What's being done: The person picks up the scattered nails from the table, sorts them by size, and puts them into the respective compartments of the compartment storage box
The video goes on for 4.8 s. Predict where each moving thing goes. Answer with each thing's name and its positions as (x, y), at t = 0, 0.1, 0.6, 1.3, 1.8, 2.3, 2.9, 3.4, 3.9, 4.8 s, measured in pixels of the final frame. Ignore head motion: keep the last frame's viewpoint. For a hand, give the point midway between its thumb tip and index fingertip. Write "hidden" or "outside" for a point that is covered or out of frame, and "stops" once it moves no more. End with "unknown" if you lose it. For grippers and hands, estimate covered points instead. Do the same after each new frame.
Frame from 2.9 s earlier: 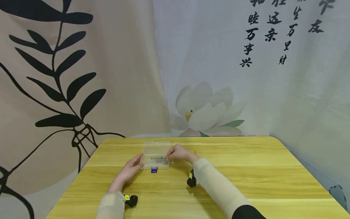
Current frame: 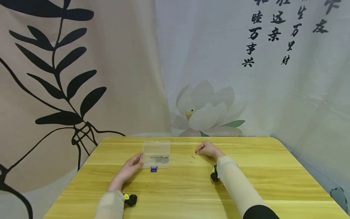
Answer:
small dark nail: (196, 154) (196, 154) (196, 151) (197, 143) (198, 137) (195, 138) (182, 146) (173, 153) (166, 156) (165, 157)
right hand: (193, 152) (193, 152) (194, 149) (195, 141) (195, 136) (193, 137) (180, 144) (170, 151) (164, 155) (164, 157)

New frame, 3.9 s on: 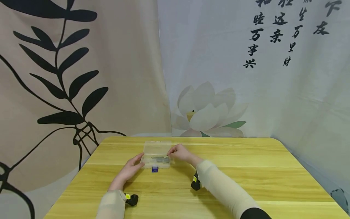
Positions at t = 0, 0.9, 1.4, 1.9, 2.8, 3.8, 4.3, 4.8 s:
right hand: (165, 155) (165, 158) (179, 151) (191, 151) (190, 156) stops

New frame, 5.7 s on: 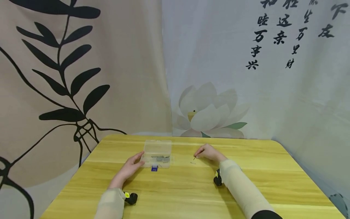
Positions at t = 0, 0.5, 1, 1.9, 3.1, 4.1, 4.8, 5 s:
small dark nail: (194, 158) (196, 158) (196, 159) (195, 140) (184, 142) (167, 156) (166, 158) hidden
right hand: (192, 156) (192, 156) (192, 157) (192, 139) (180, 141) (165, 155) (165, 157) (171, 154)

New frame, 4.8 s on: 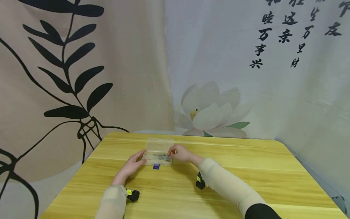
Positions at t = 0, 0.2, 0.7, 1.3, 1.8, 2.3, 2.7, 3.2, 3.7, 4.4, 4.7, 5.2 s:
thin short nail: (195, 161) (195, 161) (195, 161) (195, 161) (195, 163) (196, 164) (198, 163) (198, 164) (198, 163) (198, 150) (198, 148) (196, 147)
right hand: (167, 155) (173, 152) (190, 158) (191, 160) (191, 163) (192, 163) (195, 161) (194, 161) (195, 160) (196, 147) (196, 145) (194, 144)

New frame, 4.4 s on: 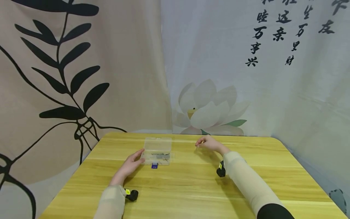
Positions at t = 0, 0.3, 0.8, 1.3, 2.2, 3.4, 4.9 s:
thin short nail: (196, 148) (196, 146) (194, 145) (190, 145) (179, 147) (165, 156) hidden
right hand: (194, 146) (194, 143) (192, 142) (188, 142) (176, 144) (163, 154) (202, 142)

